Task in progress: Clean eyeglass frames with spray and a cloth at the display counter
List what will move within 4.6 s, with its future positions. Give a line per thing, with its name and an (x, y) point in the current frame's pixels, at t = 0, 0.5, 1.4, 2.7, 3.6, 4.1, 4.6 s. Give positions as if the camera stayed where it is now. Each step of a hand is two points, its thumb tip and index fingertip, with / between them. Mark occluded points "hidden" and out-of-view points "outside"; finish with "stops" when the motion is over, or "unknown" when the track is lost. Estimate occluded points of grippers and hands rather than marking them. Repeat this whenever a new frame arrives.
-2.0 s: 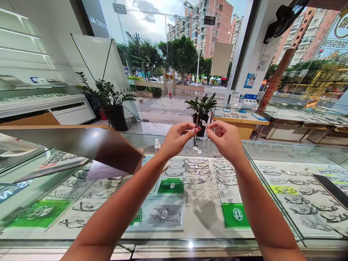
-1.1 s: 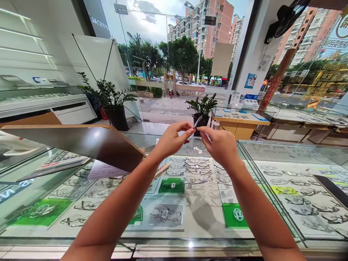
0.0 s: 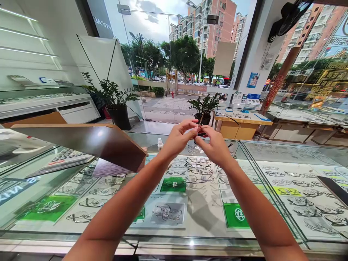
thin black-framed eyeglasses: (200, 128) (210, 125) (210, 125) (193, 138) (191, 138) (201, 129) (205, 128)
small white spray bottle: (160, 145) (160, 145) (179, 122) (178, 131) (181, 132) (184, 136) (178, 127)
left hand: (200, 128)/(198, 130) (172, 138)/(163, 129) (181, 118)/(181, 122) (172, 113)/(181, 140) (184, 121)/(182, 140) (194, 131)/(183, 144) (181, 131)/(181, 129)
right hand: (195, 136)/(193, 132) (207, 129)/(202, 130) (207, 129)/(203, 131) (192, 139)/(187, 146) (190, 140)/(184, 146) (198, 131)/(192, 135) (202, 128)/(196, 132)

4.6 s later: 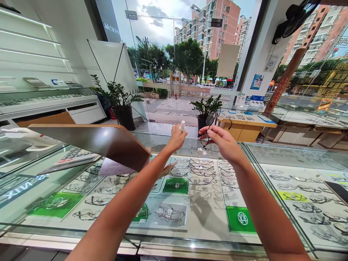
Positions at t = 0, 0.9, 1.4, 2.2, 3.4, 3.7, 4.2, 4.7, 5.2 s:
thin black-framed eyeglasses: (209, 130) (208, 131) (211, 129) (208, 133) (218, 123) (218, 123) (220, 122) (214, 130) (217, 129)
small white spray bottle: (182, 128) (179, 143) stops
beige cleaning cloth: (167, 170) (167, 170) (167, 170) (167, 168) (208, 144) (207, 144) (204, 145) (203, 147) (212, 149)
left hand: (185, 132)/(184, 131) (180, 149)/(178, 143) (182, 139)/(170, 120) (175, 159)/(172, 161) (206, 130)/(210, 136) (205, 129)/(209, 136) (203, 129)/(205, 138) (205, 132)/(208, 139) (211, 132)/(210, 141)
right hand: (206, 130)/(199, 133) (205, 132)/(199, 135) (208, 131)/(201, 134) (206, 134)/(199, 137) (216, 123)/(207, 119) (215, 124)/(206, 121) (219, 122)/(209, 121) (212, 127)/(202, 125) (212, 127)/(203, 125)

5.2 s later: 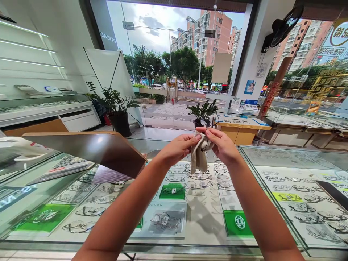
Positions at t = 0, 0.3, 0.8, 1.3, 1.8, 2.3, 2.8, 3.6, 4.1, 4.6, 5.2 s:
thin black-framed eyeglasses: (209, 133) (208, 133) (205, 134) (206, 136) (204, 134) (202, 134) (202, 135) (198, 143) (195, 146) stops
beige cleaning cloth: (199, 152) (197, 152) (197, 144) (197, 145) (195, 144) (195, 143) (192, 142) (185, 143) (183, 145) (186, 143) (188, 144)
left hand: (203, 136)/(203, 145) (203, 137)/(203, 147) (206, 135)/(206, 133) (205, 136)/(208, 132) (201, 132)/(206, 134) (201, 132)/(203, 134) (205, 136)/(205, 134) (189, 123)/(191, 132) (189, 124)/(193, 136) (200, 134)/(196, 134) (196, 129)/(195, 134)
right hand: (204, 131)/(196, 130) (205, 131)/(197, 130) (203, 131)/(195, 129) (205, 129)/(197, 128) (203, 130)/(197, 130) (202, 131)/(202, 135) (202, 130)/(201, 134) (197, 137)/(199, 141) (193, 142)/(195, 145) stops

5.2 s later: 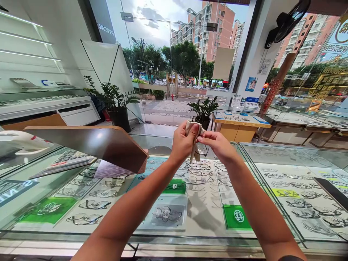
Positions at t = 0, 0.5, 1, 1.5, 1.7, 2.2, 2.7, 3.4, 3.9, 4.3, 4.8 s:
thin black-framed eyeglasses: (200, 141) (202, 140) (213, 127) (212, 129) (212, 130) (214, 134) (214, 130) (204, 120) stops
beige cleaning cloth: (194, 139) (194, 139) (179, 139) (169, 161) (168, 166) (169, 171) stops
left hand: (200, 124)/(198, 130) (200, 124)/(199, 129) (190, 119)/(189, 122) (181, 156)/(178, 154) (180, 152)/(176, 147) (207, 149)/(207, 125) (204, 143)/(201, 123) (196, 129)/(191, 109) stops
right hand: (197, 138)/(198, 143) (199, 137)/(199, 140) (211, 128)/(211, 131) (211, 129)/(213, 134) (210, 131)/(213, 136) (213, 137)/(215, 142) (223, 127)/(217, 128) (216, 129)/(221, 114) stops

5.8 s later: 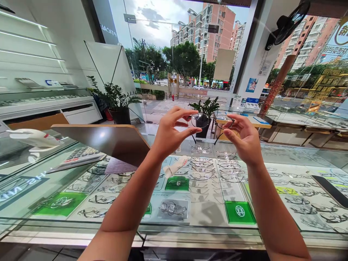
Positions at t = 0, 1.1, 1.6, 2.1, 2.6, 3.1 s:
thin black-framed eyeglasses: (212, 122) (202, 147) (203, 150) (200, 150) (200, 153) (200, 147)
left hand: (203, 131)/(199, 113) (197, 153)/(192, 140) (199, 155)/(195, 142) (199, 157)/(198, 144) (199, 159)/(199, 147) (191, 149)/(185, 144)
right hand: (222, 131)/(227, 116) (217, 151)/(214, 146) (219, 151)/(218, 148) (207, 151)/(206, 154) (204, 155)/(205, 158) (203, 150)/(204, 154)

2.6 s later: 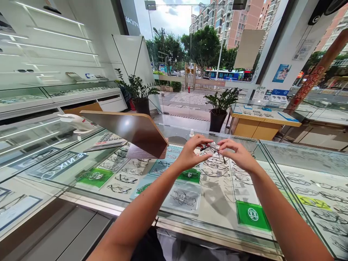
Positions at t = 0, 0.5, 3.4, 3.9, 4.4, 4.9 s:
thin black-framed eyeglasses: (214, 149) (214, 142) (205, 139) (232, 142) (222, 165) (220, 159)
left hand: (213, 155)/(213, 142) (205, 143)/(199, 137) (206, 141)/(203, 145) (225, 143)/(224, 145) (226, 165)/(221, 167) (224, 160)/(219, 162)

